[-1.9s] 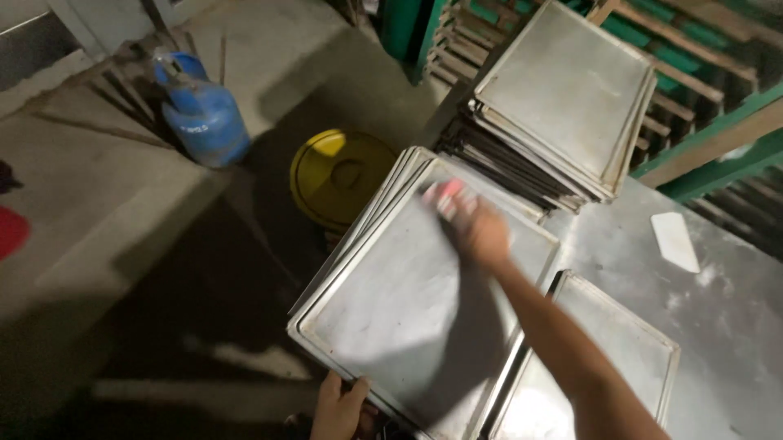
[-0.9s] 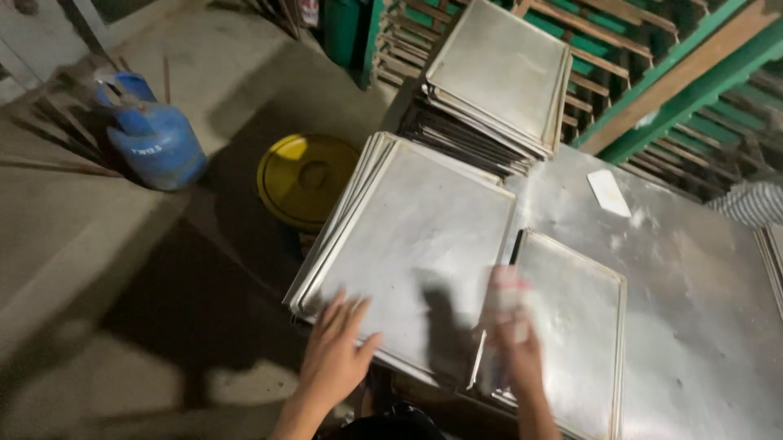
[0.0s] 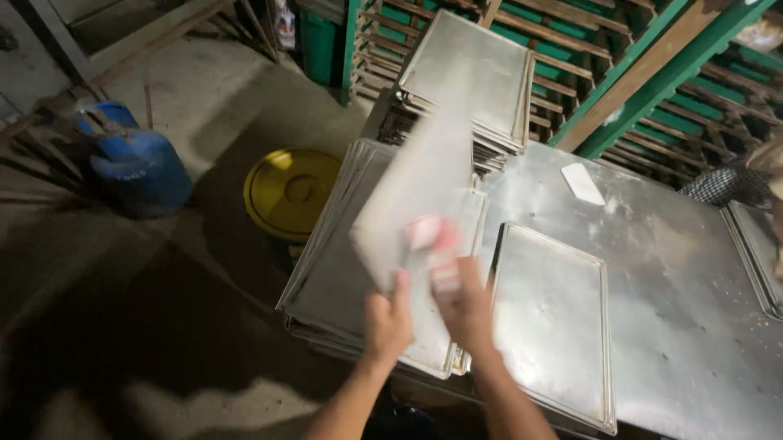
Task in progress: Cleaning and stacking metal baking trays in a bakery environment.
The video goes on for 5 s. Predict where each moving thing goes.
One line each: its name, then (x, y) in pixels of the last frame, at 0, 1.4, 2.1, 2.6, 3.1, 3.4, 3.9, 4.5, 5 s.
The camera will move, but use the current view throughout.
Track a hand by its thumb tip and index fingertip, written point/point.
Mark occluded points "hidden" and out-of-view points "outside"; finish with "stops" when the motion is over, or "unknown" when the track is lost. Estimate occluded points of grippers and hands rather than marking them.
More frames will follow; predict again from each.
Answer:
red and white cloth: (433, 244) (266, 338) (349, 196) (389, 302) (565, 422) (565, 421) (535, 408) outside (341, 311)
metal baking tray: (418, 202) (359, 266) (351, 306) (339, 247) (517, 356) (560, 365) (552, 318) (529, 297) (529, 297)
metal baking tray: (349, 269) (349, 269) (349, 269) (349, 269) (349, 269) (349, 269) (349, 269) (380, 251) (373, 246)
left hand: (402, 283)/(416, 298) (340, 367)/(345, 350) (332, 375)/(340, 373) (311, 333)/(388, 275) (458, 368)/(480, 347) (279, 349)/(294, 339) (341, 361)/(350, 356) (352, 332)/(358, 341) (351, 343)/(341, 332)
right hand: (432, 287)/(446, 257) (296, 373)/(269, 355) (346, 216)/(340, 192) (369, 382)/(379, 280) (597, 403)/(592, 395) (597, 413)/(590, 403) (549, 375)/(543, 381) outside/(619, 435) (353, 334)/(355, 300)

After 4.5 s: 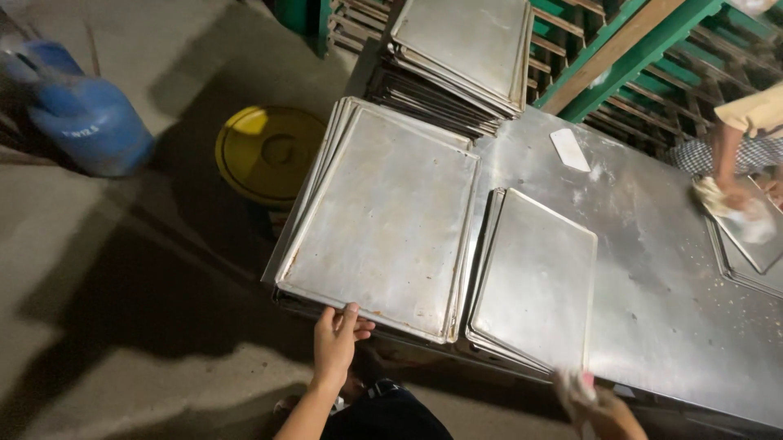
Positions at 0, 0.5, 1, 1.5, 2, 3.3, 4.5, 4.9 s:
red and white cloth: (576, 394) (344, 284) (387, 211) (424, 111) (374, 184) (334, 179) (460, 194) (424, 179)
metal baking tray: (382, 220) (367, 215) (357, 200) (375, 178) (365, 202) (357, 231) (360, 210) (392, 200)
left hand: (352, 303)/(358, 312) (350, 314)/(338, 303) (349, 313)/(348, 303) (348, 319)/(344, 313) (348, 313)/(346, 305) (354, 309)/(334, 304) (354, 306)/(340, 296) (357, 310)/(340, 293)
right hand: (594, 395)/(603, 384) (358, 307)/(358, 272) (403, 238)/(397, 208) (435, 128)/(428, 106) (379, 200)/(375, 178) (325, 186)/(329, 167) (455, 198)/(463, 190) (421, 197)/(428, 182)

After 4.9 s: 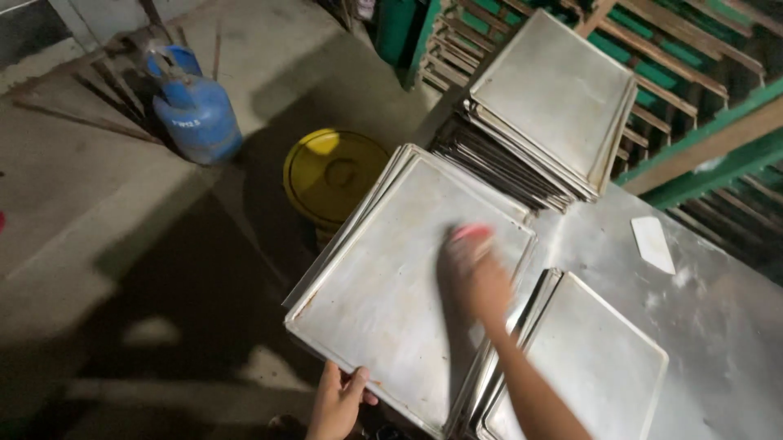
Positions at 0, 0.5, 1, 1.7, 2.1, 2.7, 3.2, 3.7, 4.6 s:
red and white cloth: (470, 247) (463, 171) (371, 231) (539, 361) (688, 430) (368, 318) (517, 216) (311, 344) (403, 212)
metal baking tray: (414, 287) (420, 282) (416, 283) (406, 271) (464, 270) (420, 294) (411, 306) (418, 304) (410, 314)
left hand: (364, 366)/(354, 341) (365, 359)/(350, 340) (365, 358)/(359, 343) (391, 402)/(417, 348) (452, 365)/(471, 331) (351, 343)/(373, 333) (360, 358)/(370, 338) (368, 391)/(379, 348) (363, 389)/(376, 368)
right hand: (462, 265)/(473, 251) (461, 189)/(462, 170) (370, 249)/(368, 222) (540, 366)/(552, 335) outside/(725, 412) (374, 355)/(382, 318) (515, 235)/(525, 218) (334, 367)/(323, 327) (395, 232)/(406, 204)

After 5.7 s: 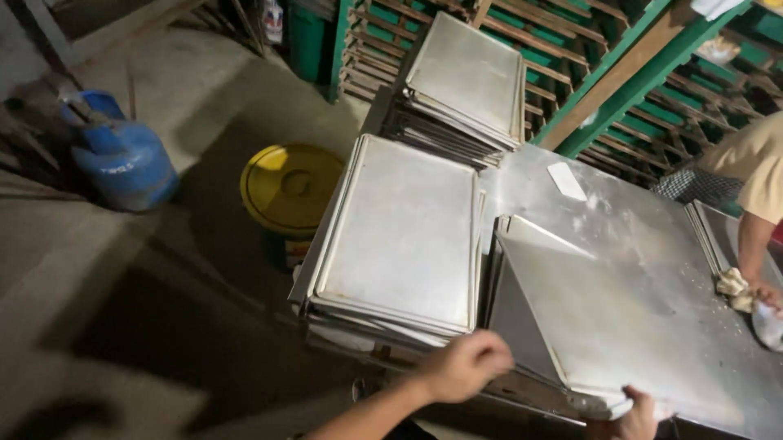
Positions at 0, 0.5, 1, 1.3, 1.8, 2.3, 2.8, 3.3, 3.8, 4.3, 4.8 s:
red and white cloth: hidden (523, 390) (494, 319) (472, 265) (388, 293) (432, 235) (456, 171) (431, 212) (341, 314) (394, 154) (389, 166)
metal baking tray: hidden (563, 313) (548, 300) stops
metal baking tray: (401, 232) (401, 232) (401, 232) (411, 243) (410, 249) (412, 263) (402, 263) (407, 269) (408, 258) (413, 261) (415, 266)
left hand: (501, 359)/(501, 360) (391, 339)/(392, 348) (393, 319)/(398, 334) (397, 321)/(392, 338) (388, 327)/(383, 331) (383, 330)/(387, 332) (374, 338)/(369, 335) (381, 333)/(382, 331) (383, 344)/(380, 329) (386, 339)/(375, 325) (381, 334)/(375, 327)

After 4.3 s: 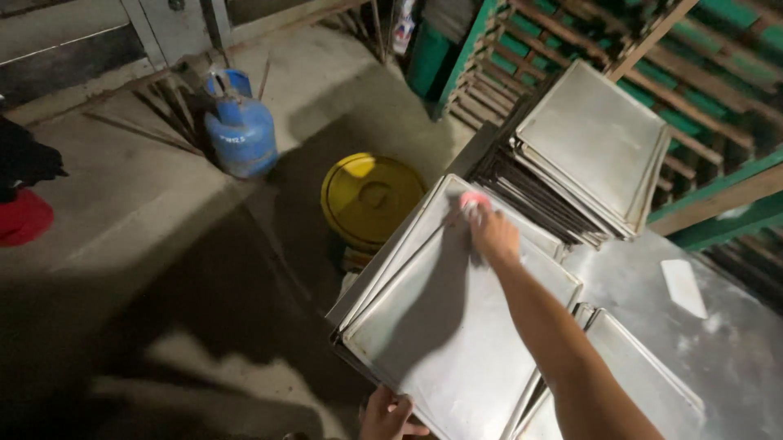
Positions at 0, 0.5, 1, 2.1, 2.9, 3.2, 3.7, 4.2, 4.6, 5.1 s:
red and white cloth: (473, 208) (465, 217) (351, 331) outside (413, 346) (490, 275) (504, 260) (323, 425) (412, 246) (428, 245)
metal baking tray: (462, 324) (462, 331) (449, 315) (471, 322) (437, 316) (438, 333) (435, 346) (431, 343) (438, 357) (441, 351)
left hand: (410, 399)/(404, 377) (407, 393)/(403, 380) (397, 393)/(403, 375) (431, 397)/(469, 374) (399, 381)/(414, 367) (407, 405)/(404, 387) (424, 421)/(413, 394) outside/(419, 433) outside/(403, 417) (402, 422)/(407, 405)
right hand: (471, 217)/(479, 207) (461, 223)/(469, 214) (357, 347)/(360, 321) outside (434, 379)/(434, 339) (499, 304)/(501, 279) (507, 284)/(512, 257) outside/(337, 411) (422, 268)/(435, 251) (428, 268)/(442, 235)

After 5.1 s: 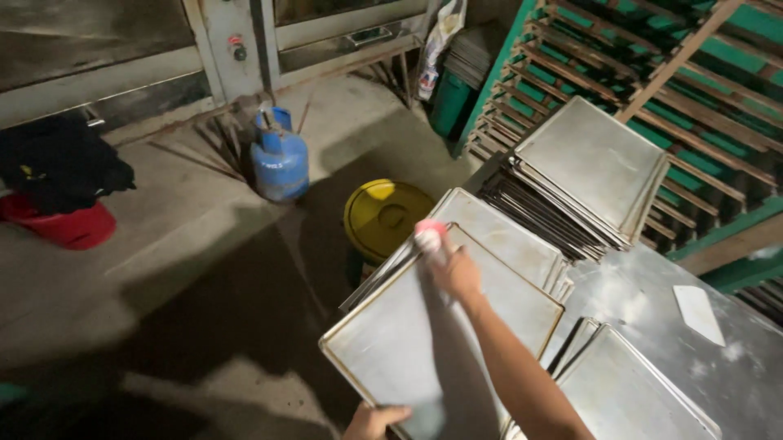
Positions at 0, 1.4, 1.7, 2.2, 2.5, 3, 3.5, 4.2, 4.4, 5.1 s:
red and white cloth: (431, 240) outside outside outside outside (526, 311) (423, 340) (497, 262) (520, 237) (523, 235)
metal baking tray: (443, 342) outside outside outside outside (621, 438) stops
stained metal baking tray: (504, 238) (504, 238) (504, 238) (504, 238) (504, 238) (504, 238) (463, 290) (462, 304) (450, 311) (452, 308)
left hand: (402, 405)/(408, 392) (445, 317)/(451, 308) (427, 328)/(432, 318) (426, 329)/(432, 324) (426, 325)/(434, 319) (418, 361)/(412, 368) (412, 358)/(406, 349) (413, 363)/(405, 370) (404, 377)/(397, 374) (407, 365)/(400, 368)
right hand: (431, 261)/(444, 231) outside outside outside unknown

